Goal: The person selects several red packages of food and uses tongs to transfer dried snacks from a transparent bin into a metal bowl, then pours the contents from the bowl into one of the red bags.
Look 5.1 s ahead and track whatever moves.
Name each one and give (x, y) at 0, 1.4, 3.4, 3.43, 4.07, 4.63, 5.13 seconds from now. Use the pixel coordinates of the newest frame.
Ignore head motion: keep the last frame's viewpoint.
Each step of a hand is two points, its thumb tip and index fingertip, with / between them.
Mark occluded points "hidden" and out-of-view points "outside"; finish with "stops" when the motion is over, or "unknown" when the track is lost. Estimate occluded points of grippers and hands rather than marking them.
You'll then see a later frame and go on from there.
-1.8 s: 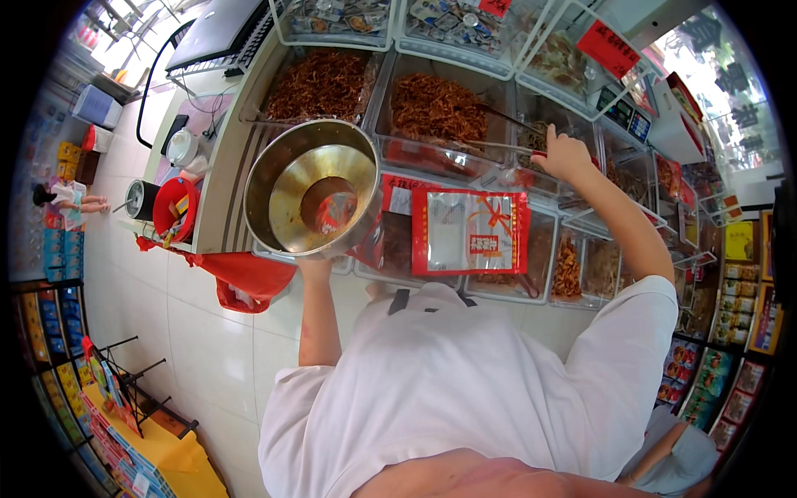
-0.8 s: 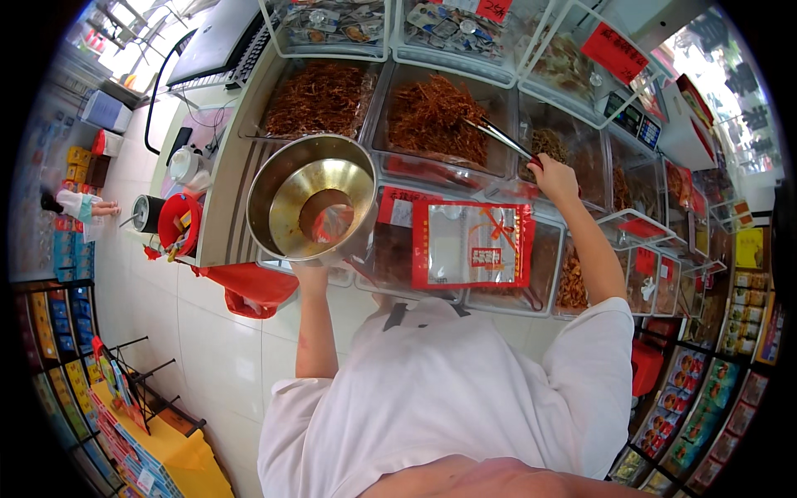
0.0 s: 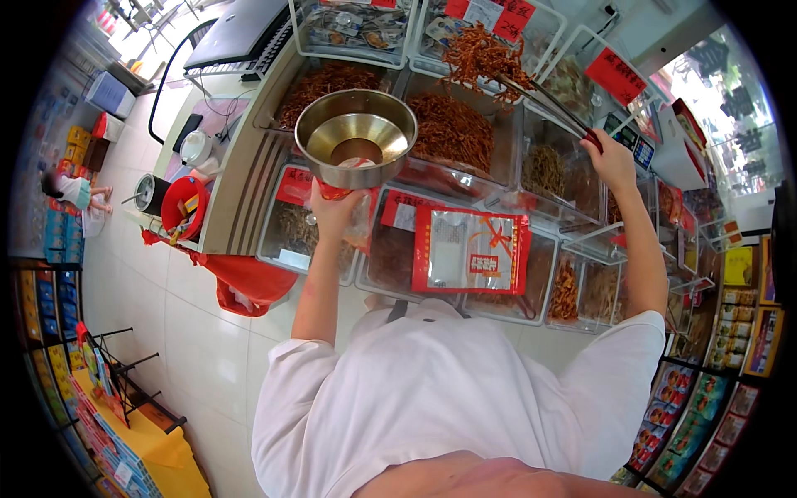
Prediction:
wide steel funnel: (356, 137) (436, 60) (386, 164) (383, 165) (401, 163) (411, 167) (398, 157)
red and clear snack bag: (352, 212) (347, 131) (362, 243) (361, 244) (371, 238) (369, 229) (382, 221)
red-handled metal tongs: (554, 110) (600, 40) (378, 173) (383, 169) (434, 144) (443, 154) (589, 72)
clump of red dried snack strips: (483, 60) (482, 20) (323, 215) (319, 215) (344, 205) (374, 211) (395, 173)
left hand: (365, 192)/(334, 168) (414, 114)/(379, 76) (378, 217)/(351, 194) (376, 217)/(349, 194) (382, 212)/(359, 188) (392, 216)/(370, 191) (393, 203)/(372, 185)
right hand: (584, 141)/(592, 135) (671, 72)/(670, 54) (487, 104)/(481, 90) (494, 92)/(488, 77) (581, 62)/(574, 38) (562, 105)/(551, 79) (685, 91)/(679, 50)

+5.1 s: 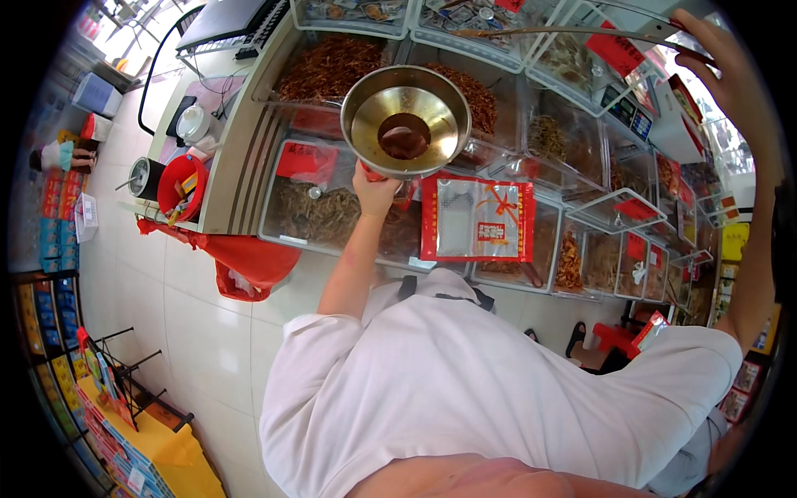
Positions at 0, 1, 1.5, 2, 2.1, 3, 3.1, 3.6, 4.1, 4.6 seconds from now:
wide steel funnel: (406, 122) (366, 141) (369, 152) stops
red and clear snack bag: (391, 187) (377, 156) (380, 162) stops
red-handled metal tongs: (598, 37) (501, 103) (467, 84) (473, 85) (476, 83) (504, 98) (500, 100) (470, 84) (491, 96) (521, 109)
clump of red dried snack strips: (403, 138) (380, 154) (383, 161) stops
left hand: (402, 169)/(379, 151) (377, 180)/(356, 160) (377, 188)/(362, 174) unknown
right hand: (687, 58)/(680, 22) (522, 125)/(540, 114) (487, 95)/(490, 94) (493, 98)/(504, 97) (498, 96)/(509, 96) (525, 120)/(544, 118) (518, 121)/(538, 120) (491, 94)/(496, 97) (514, 115)/(523, 115) (547, 128)/(555, 127)

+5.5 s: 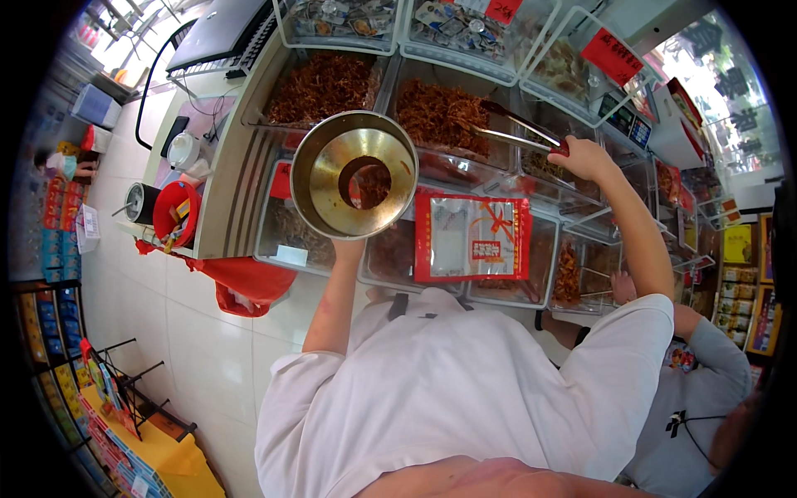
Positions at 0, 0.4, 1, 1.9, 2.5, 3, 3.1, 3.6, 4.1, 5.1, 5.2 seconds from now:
wide steel funnel: (355, 176) (358, 176) (359, 173) (323, 151) (387, 129) (426, 117) (430, 117) (430, 108) (455, 126) (397, 133) (397, 139)
red and clear snack bag: (367, 186) (370, 186) (372, 184) (360, 212) (379, 204) (390, 194) (394, 194) (403, 190) (401, 186) (392, 212) (392, 217)
red-handled metal tongs: (523, 131) (508, 132) (504, 132) (534, 124) (562, 88) (601, 61) (604, 56) (565, 83) (554, 99) (422, 117) (421, 140)
clump of red dried snack strips: hidden hidden (463, 115) (475, 97) (492, 55) (508, 19) (503, 18) (455, 46) (463, 127) (396, 160) (405, 168)
left hand: (367, 215)/(347, 196) (366, 212)/(352, 197) (368, 214)/(354, 199) (347, 199)/(329, 184) (382, 181)/(364, 163) (414, 171)/(391, 144) (418, 170)/(395, 143) (419, 162)/(399, 141) (433, 174)/(412, 147) (396, 186)/(380, 173) (396, 189)/(383, 177)
right hand: (551, 158)/(569, 150) (526, 152)/(544, 147) (521, 153)/(533, 152) (558, 148)/(568, 145) (592, 113)/(598, 107) (637, 92)/(641, 78) (643, 89)/(644, 72) (607, 117)/(610, 105) (610, 102)/(612, 79) (480, 57)/(474, 36) (458, 92)/(452, 79)

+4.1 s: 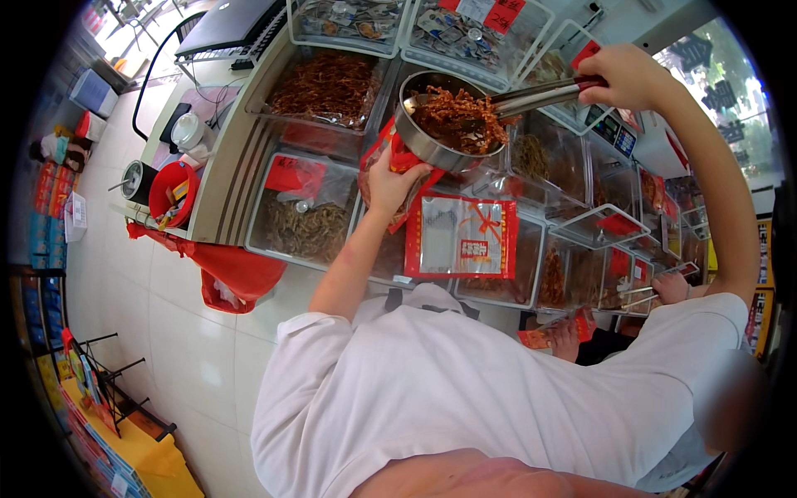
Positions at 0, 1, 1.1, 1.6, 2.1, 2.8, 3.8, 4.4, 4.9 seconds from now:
wide steel funnel: (450, 122) (394, 126) (394, 133) (396, 138) (352, 139) (338, 155) (329, 165) (344, 159) (342, 158)
red and clear snack bag: (396, 177) (386, 202) (386, 207) (380, 210) (368, 201) (372, 203) (377, 205) stops
red-handled metal tongs: (542, 96) (428, 100) (423, 123) (459, 96) (482, 116) (495, 128) (477, 158) stops
clump of red dried snack strips: (458, 120) (402, 136) (408, 148) (408, 156) (367, 161) (359, 169) (357, 177) (365, 173) (365, 172)
left hand: (427, 166)/(408, 140) (391, 176)/(376, 164) (391, 180)/(379, 168) (379, 187)/(368, 178) (352, 185)/(346, 181) (350, 195)/(338, 185) (342, 202)/(331, 194) (351, 195)/(338, 186) (350, 194)/(341, 186)
right hand: (592, 98)/(594, 79) (480, 51)/(476, 33) (458, 83)/(454, 71) (522, 44)/(519, 36) (624, 77)/(627, 58) (537, 135)/(521, 108) (501, 175)/(509, 167) stops

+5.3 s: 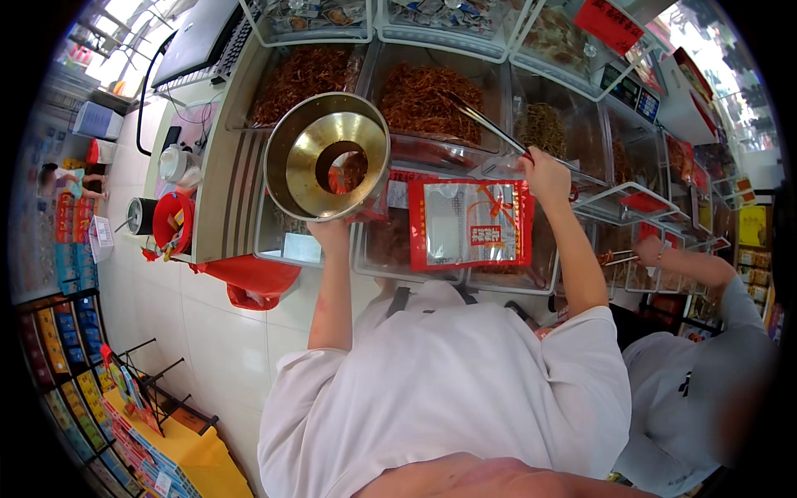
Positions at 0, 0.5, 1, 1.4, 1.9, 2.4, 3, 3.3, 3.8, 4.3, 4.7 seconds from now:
wide steel funnel: (327, 157) (324, 157) (327, 159) (322, 172) (327, 169) (336, 171) (327, 169) (332, 160) (333, 158) (340, 157) (343, 167)
red and clear snack bag: (370, 208) (369, 207) (368, 207) (369, 212) (372, 213) (353, 183) (369, 215) (365, 215) (364, 214) (351, 175) (356, 180)
red-handled metal tongs: (492, 127) (491, 115) (483, 101) (452, 77) (477, 89) (469, 81) (474, 77) (482, 85) (504, 80) (494, 89) (490, 85)
right hand: (523, 160)/(529, 153) (526, 142)/(538, 136) (509, 123)/(524, 95) (467, 96)/(488, 71) (516, 116)/(514, 86) (499, 99)/(503, 82) (499, 87)/(512, 89) (516, 99)/(519, 94) (542, 98)/(548, 88) (526, 103)/(533, 86) (522, 95)/(524, 87)

